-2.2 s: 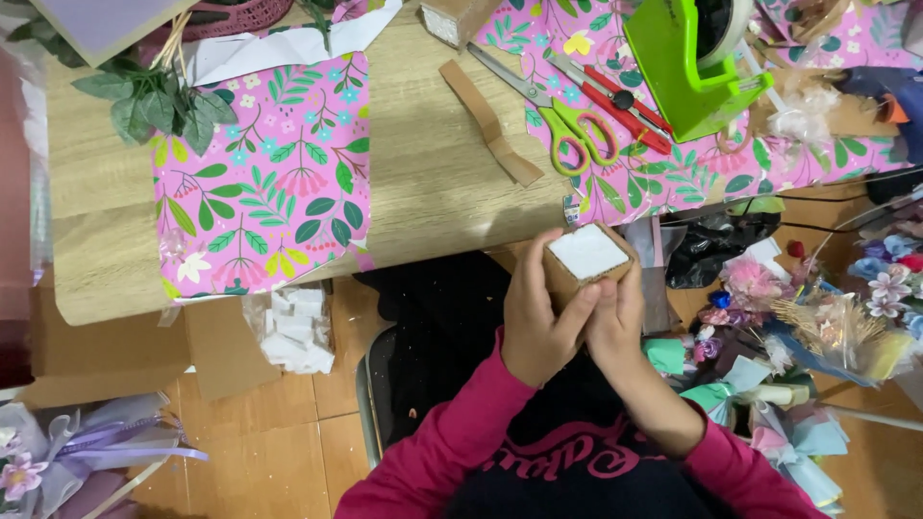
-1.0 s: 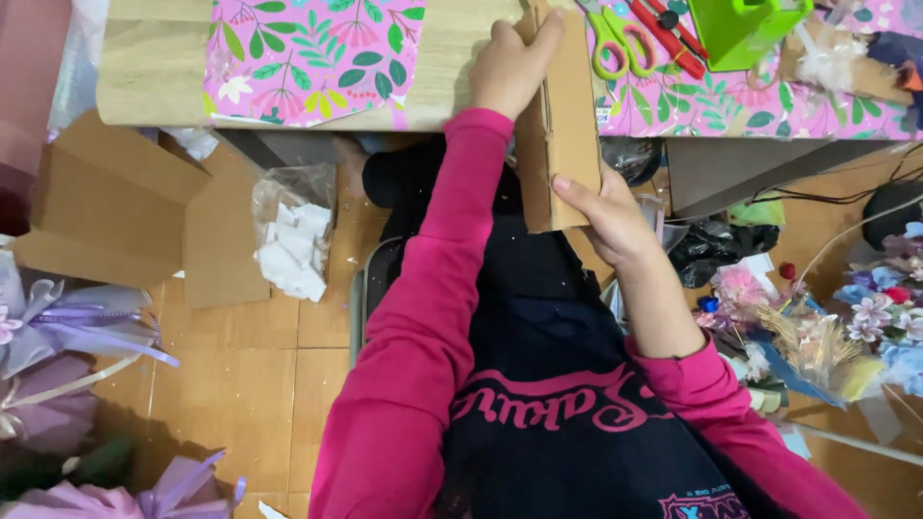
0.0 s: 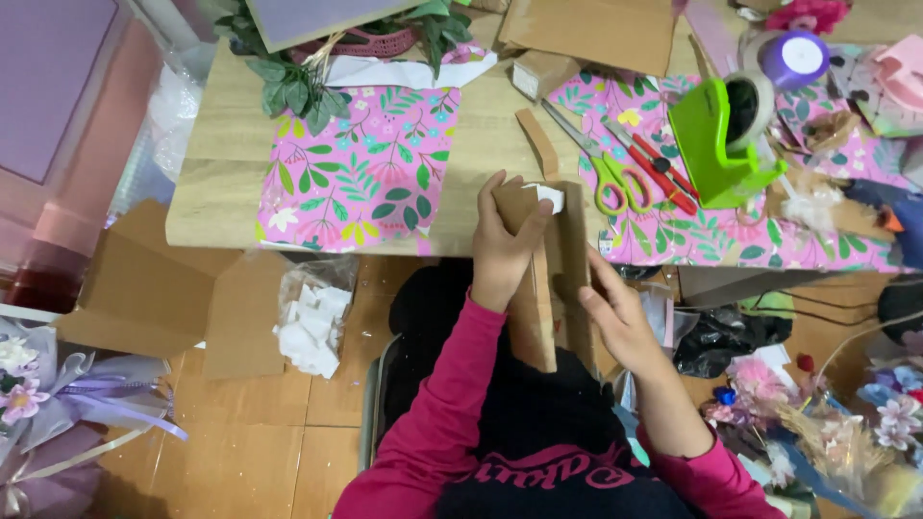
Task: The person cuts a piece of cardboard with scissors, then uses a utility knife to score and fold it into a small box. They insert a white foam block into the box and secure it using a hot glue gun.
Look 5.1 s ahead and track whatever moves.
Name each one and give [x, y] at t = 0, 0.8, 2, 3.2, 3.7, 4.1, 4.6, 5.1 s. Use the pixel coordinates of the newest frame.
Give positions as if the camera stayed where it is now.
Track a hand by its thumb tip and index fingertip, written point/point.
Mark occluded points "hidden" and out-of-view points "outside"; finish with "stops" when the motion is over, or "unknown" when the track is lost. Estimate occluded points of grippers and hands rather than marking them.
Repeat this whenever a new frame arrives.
folded brown cardboard sheet: [542, 274] [540, 183] [510, 339] [535, 367] [534, 360] [534, 363] [530, 363] [511, 342]
white foam block: [545, 196] [562, 107] [547, 118] stops
left hand: [553, 198]/[502, 171] [509, 87]/[512, 100] [512, 288]/[520, 293] [549, 328]/[555, 335] [547, 316]/[551, 326] [551, 316]/[555, 323] [539, 311]/[546, 315] [503, 295]/[503, 299]
right hand: [582, 287]/[580, 240] [566, 114]/[581, 95] [522, 299]/[524, 295] [561, 330]/[552, 320] [567, 319]/[560, 315] [560, 320]/[556, 317] [556, 307]/[564, 318] [594, 317]/[583, 347]

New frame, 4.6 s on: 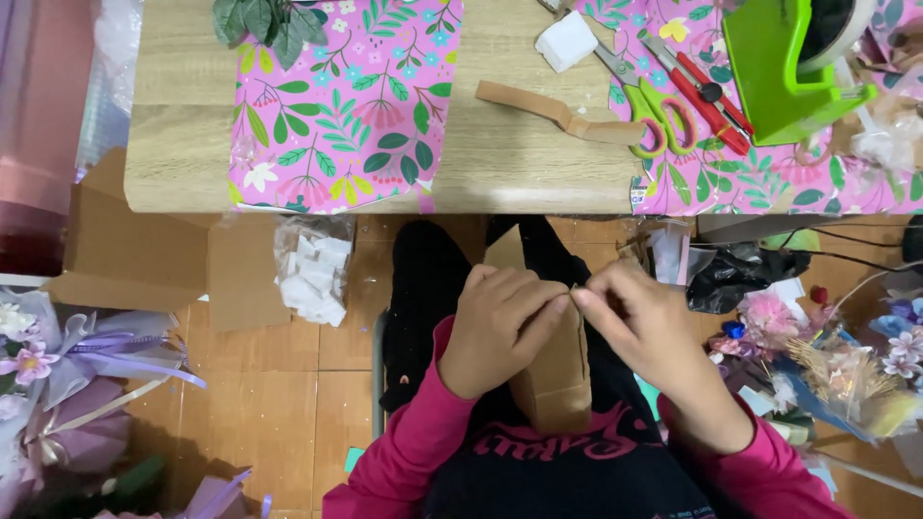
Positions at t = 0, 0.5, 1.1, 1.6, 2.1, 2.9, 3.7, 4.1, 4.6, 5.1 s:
folded brown cardboard sheet: [551, 353] [530, 331] [424, 265] [472, 255] [476, 249] [489, 249] [552, 233] [458, 109] [443, 88] [443, 88]
blue hot glue gun: hidden hidden hidden hidden hidden hidden outside outside outside [640, 161]
thin torn cardboard strip: hidden [578, 313] [751, 145] [596, 108] stops
left hand: [563, 298]/[570, 300] [519, 279]/[519, 281] [298, 256]/[312, 258] [352, 223]/[358, 225] [398, 231]/[398, 235] [384, 242]/[391, 242] [464, 129]/[474, 151] [312, 47]/[335, 72] [335, 75]/[297, 64] [651, 194]/[664, 194]
right hand: [580, 287]/[588, 298] [620, 289]/[606, 322] [817, 126]/[779, 170] [606, 58]/[602, 41] [563, 284]/[548, 271] [697, 236]/[644, 230] outside outside outside [822, 190]/[826, 173]

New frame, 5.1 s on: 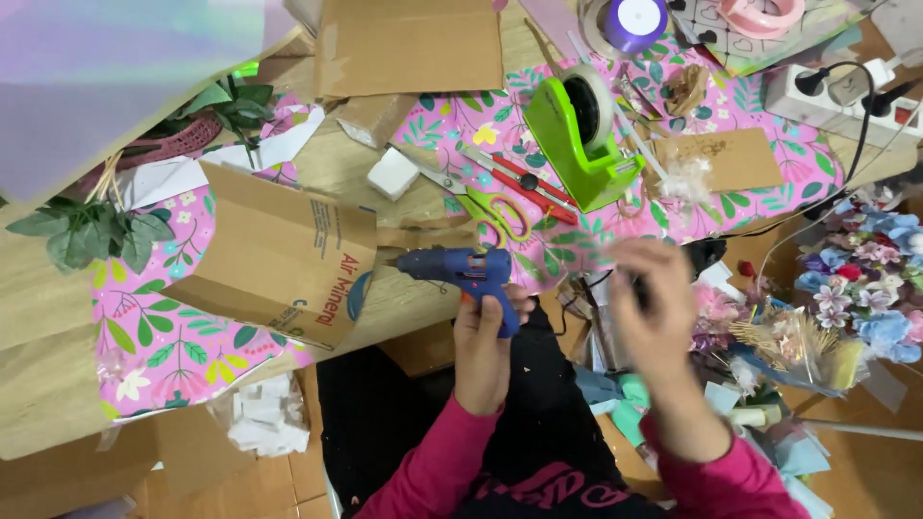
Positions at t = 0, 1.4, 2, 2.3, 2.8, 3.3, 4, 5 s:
folded brown cardboard sheet: [281, 259] [281, 259] [281, 259] [281, 259] [281, 259] [281, 259] [322, 265] [220, 369]
blue hot glue gun: [469, 271] [458, 250] [488, 243] [471, 239] [472, 246] [481, 212] [409, 190] [431, 184]
long translucent glue stick: hidden [590, 263] [647, 169] [593, 156] [588, 152] [601, 147] [541, 130] [531, 115]
left hand: [489, 296]/[506, 287] [478, 281]/[494, 287] [521, 271]/[533, 259] [510, 260]/[507, 244] [511, 277]/[493, 247] [458, 367]/[465, 351] [281, 325]/[249, 300] [141, 426]/[162, 378]
right hand: [611, 268]/[605, 256] [654, 275]/[650, 252] [592, 167]/[585, 182] [545, 174]/[536, 177] [502, 264]/[506, 274] [501, 231]/[494, 256] [421, 219]/[420, 221] [438, 193]/[461, 217]

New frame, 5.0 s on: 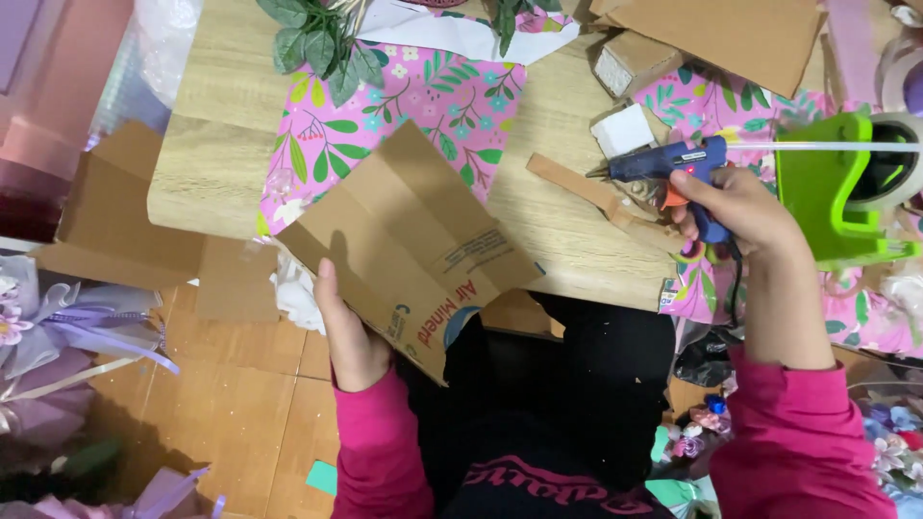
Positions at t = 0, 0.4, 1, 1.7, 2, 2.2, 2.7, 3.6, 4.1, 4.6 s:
folded brown cardboard sheet: [411, 248] [426, 248] [496, 287] [560, 402] [549, 394] [564, 400] [577, 401] [550, 395] [558, 388] [538, 395]
white foam block: [623, 133] [623, 133] [645, 194] [577, 416] [573, 435] [567, 449] [565, 474] [557, 450] [553, 425] [540, 436]
blue hot glue gun: [675, 164] [675, 171] [675, 181] [676, 199] stops
long translucent glue stick: [822, 146] [831, 148] [811, 210] stops
long bent cardboard strip: [598, 196] [616, 205] [612, 238] stops
left hand: [324, 265]/[341, 226] [335, 264]/[339, 222] [491, 431]/[411, 274] outside/[553, 391] [567, 518]/[551, 374] outside/[565, 412] [587, 517]/[567, 428] [591, 491]/[548, 416] [574, 467]/[554, 392] [563, 495]/[547, 401]
right hand: [670, 177]/[675, 212] [690, 181]/[735, 185] [633, 231]/[662, 158] [577, 460]/[608, 374] [577, 490]/[607, 398] [602, 493]/[606, 405] [607, 429]/[593, 413] [588, 464]/[611, 416] [550, 441]/[602, 407] [552, 438]/[588, 420]

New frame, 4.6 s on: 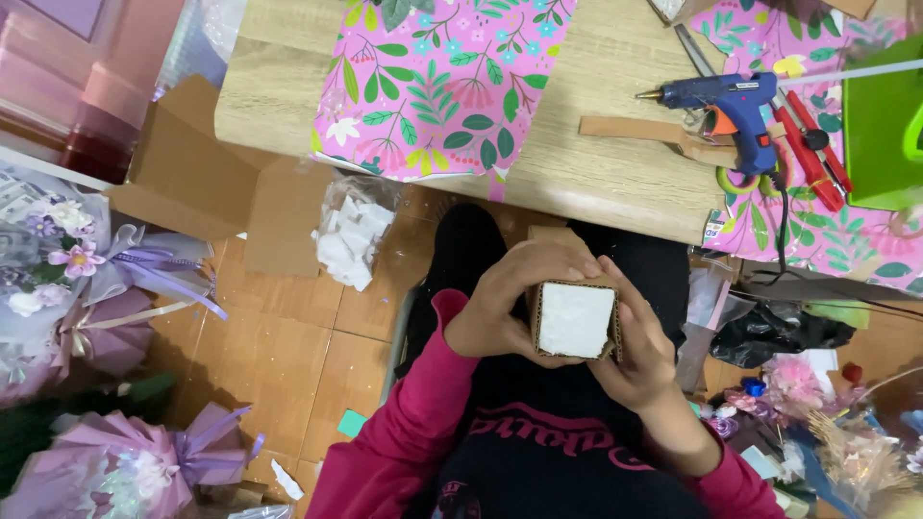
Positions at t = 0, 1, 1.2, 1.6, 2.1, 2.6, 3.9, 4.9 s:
folded brown cardboard sheet: [574, 283] [583, 276] [555, 279] [563, 268] [575, 267] [565, 265] [578, 256] [635, 252]
white foam block: [574, 319] [577, 313] [600, 293] [573, 304] [570, 303] [559, 304] [572, 288] [585, 254]
left hand: [595, 368]/[585, 273] [592, 361]/[589, 262] [578, 364]/[572, 235] [569, 378]/[570, 237] [586, 360]/[576, 252] [588, 355]/[560, 258] [560, 337]/[540, 219] [584, 277]/[561, 226]
right hand: [585, 338]/[623, 307] [587, 325]/[584, 318] [608, 316]/[611, 291] [603, 290]/[592, 299] [601, 281]/[596, 299] [599, 347]/[638, 256] [565, 300]/[580, 268] [583, 267]/[619, 239]

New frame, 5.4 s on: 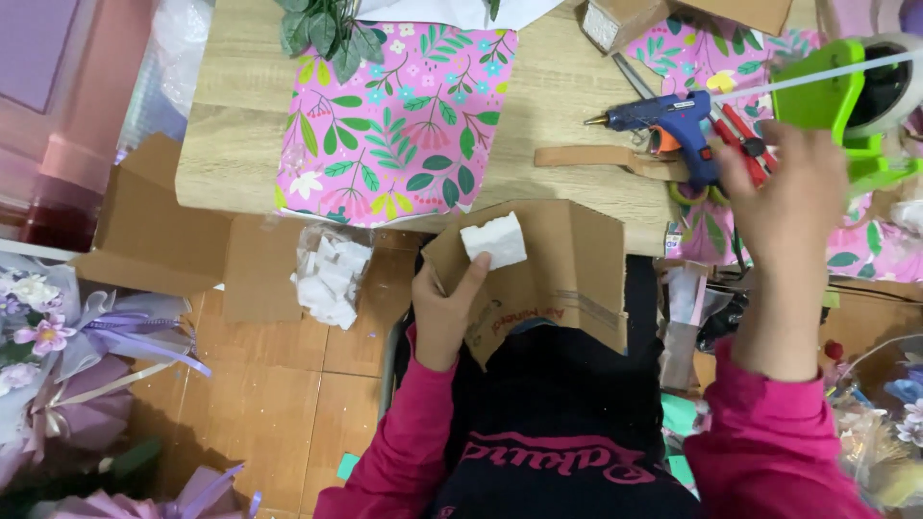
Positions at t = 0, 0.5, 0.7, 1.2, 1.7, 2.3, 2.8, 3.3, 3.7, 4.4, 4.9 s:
folded brown cardboard sheet: [534, 274] [523, 255] [525, 258] [547, 260] [610, 259] [618, 262] [614, 260] [612, 255] [612, 253] [612, 253] [611, 262]
white foam block: [493, 241] [477, 223] [480, 223] [499, 237] [557, 262] [568, 269] stops
blue hot glue gun: [669, 118] [681, 103] [746, 62] [808, 148] [676, 336] [654, 327] [653, 323] [667, 314] [678, 308] [671, 314] [644, 332]
long translucent glue stick: [815, 76] [784, 41] [808, 21] [825, 202] [846, 425] [786, 452] [777, 442] [784, 436] [795, 431] [789, 433] [780, 456]
thin torn cardboard strip: hidden hidden [747, 138] [711, 249] hidden hidden hidden hidden hidden hidden hidden
left hand: [487, 256]/[471, 232] [471, 235]/[451, 211] [473, 236]/[454, 210] [495, 260]/[466, 223] [547, 289]/[523, 257] [561, 294]/[539, 261] stops
right hand: [712, 145]/[760, 128] [710, 140]/[720, 147] [764, 120]/[780, 118] [755, 209]/[776, 160] [645, 350]/[678, 322] [632, 341]/[652, 317] [630, 328]/[653, 313] [644, 323]/[670, 306] [657, 315]/[682, 305] [651, 321]/[675, 304] [614, 335]/[642, 319]

